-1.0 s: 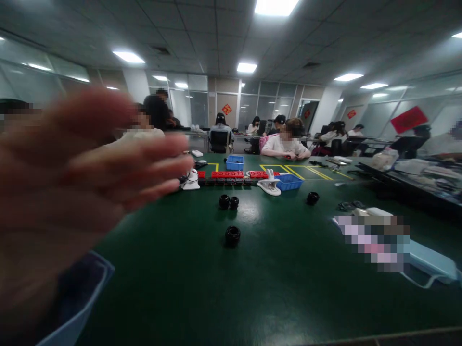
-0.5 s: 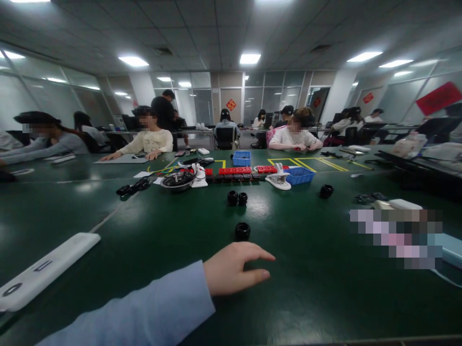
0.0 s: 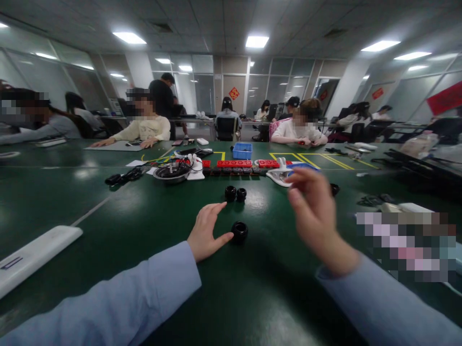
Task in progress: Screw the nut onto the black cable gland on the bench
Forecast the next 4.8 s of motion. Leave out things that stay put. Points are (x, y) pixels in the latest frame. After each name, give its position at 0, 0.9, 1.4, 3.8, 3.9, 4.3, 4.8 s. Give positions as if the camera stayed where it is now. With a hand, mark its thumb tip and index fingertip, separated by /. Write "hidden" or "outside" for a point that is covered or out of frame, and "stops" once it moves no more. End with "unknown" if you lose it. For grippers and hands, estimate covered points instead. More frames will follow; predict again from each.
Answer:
left hand: (232, 231)/(227, 205) (240, 247)/(238, 231) (237, 245)/(234, 234) (240, 251)/(237, 233) (240, 251)/(237, 233) (240, 249)/(236, 234) (240, 250)/(236, 237)
right hand: (267, 200)/(268, 185) (236, 235)/(233, 219) (239, 235)/(231, 226) unknown

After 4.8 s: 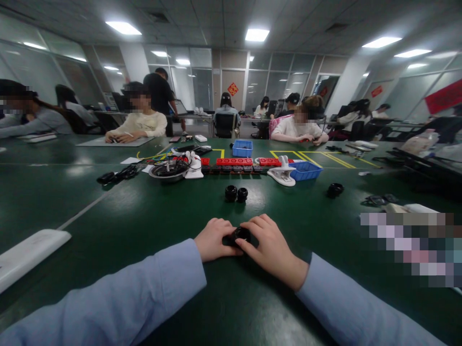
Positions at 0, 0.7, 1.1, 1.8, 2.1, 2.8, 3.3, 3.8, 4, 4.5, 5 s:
right hand: (239, 240)/(240, 230) (236, 248)/(235, 231) (231, 257)/(225, 239) (252, 219)/(250, 220) (248, 224)/(245, 223) (241, 239)/(237, 228) (240, 241)/(237, 231) stops

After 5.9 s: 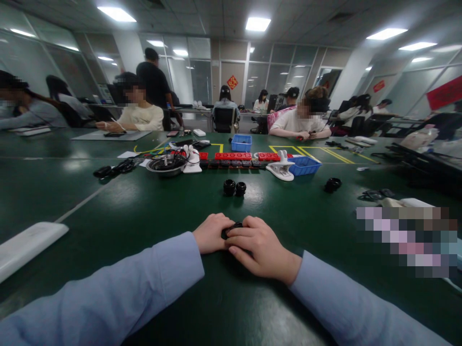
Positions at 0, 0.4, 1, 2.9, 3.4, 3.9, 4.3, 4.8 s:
left hand: (233, 243)/(229, 238) (239, 249)/(231, 235) (241, 251)/(232, 236) unknown
right hand: (231, 246)/(227, 247) (243, 226)/(246, 235) (247, 219)/(240, 214) (233, 238)/(234, 222) (233, 239)/(234, 221) (233, 239)/(233, 222) (238, 232)/(235, 215) (238, 235)/(235, 222)

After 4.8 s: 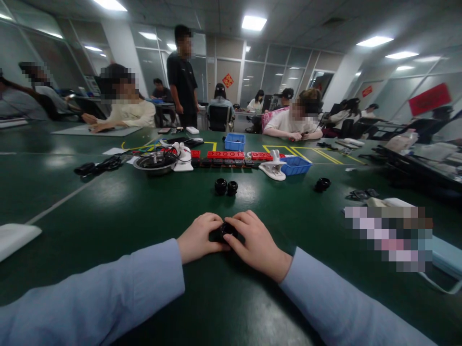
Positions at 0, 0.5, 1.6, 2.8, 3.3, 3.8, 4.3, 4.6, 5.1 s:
right hand: (226, 236)/(224, 223) (223, 241)/(213, 229) (236, 218)/(233, 212) (227, 241)/(220, 229) (228, 239)/(220, 228) (228, 240)/(221, 229) (228, 240)/(224, 229) stops

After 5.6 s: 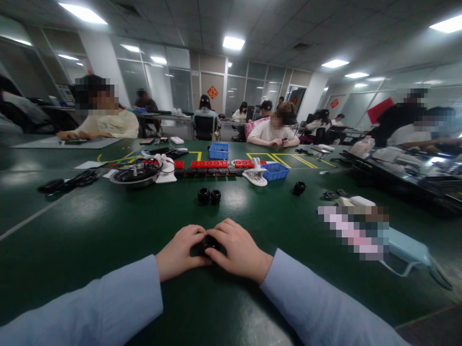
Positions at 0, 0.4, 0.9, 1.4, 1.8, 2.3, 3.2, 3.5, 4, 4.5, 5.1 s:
right hand: (206, 252)/(205, 236) (206, 252)/(205, 236) (209, 250)/(206, 237) (209, 249)/(206, 236) (199, 263)/(193, 248) (220, 231)/(220, 227) (217, 233)/(214, 228) (208, 249)/(207, 226) (208, 249)/(205, 240) (213, 245)/(205, 239) (211, 249)/(205, 237)

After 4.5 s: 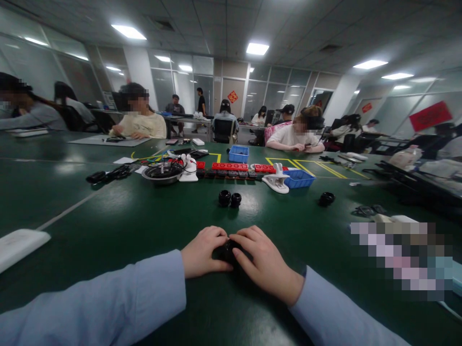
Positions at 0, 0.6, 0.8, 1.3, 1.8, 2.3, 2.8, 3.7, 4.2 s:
right hand: (236, 250)/(227, 242) (234, 253)/(228, 240) (234, 253)/(231, 237) (234, 252)/(229, 241) (223, 269)/(217, 250) (238, 246)/(242, 264) (241, 232)/(239, 225) (232, 253)/(229, 244) (232, 254)/(229, 244)

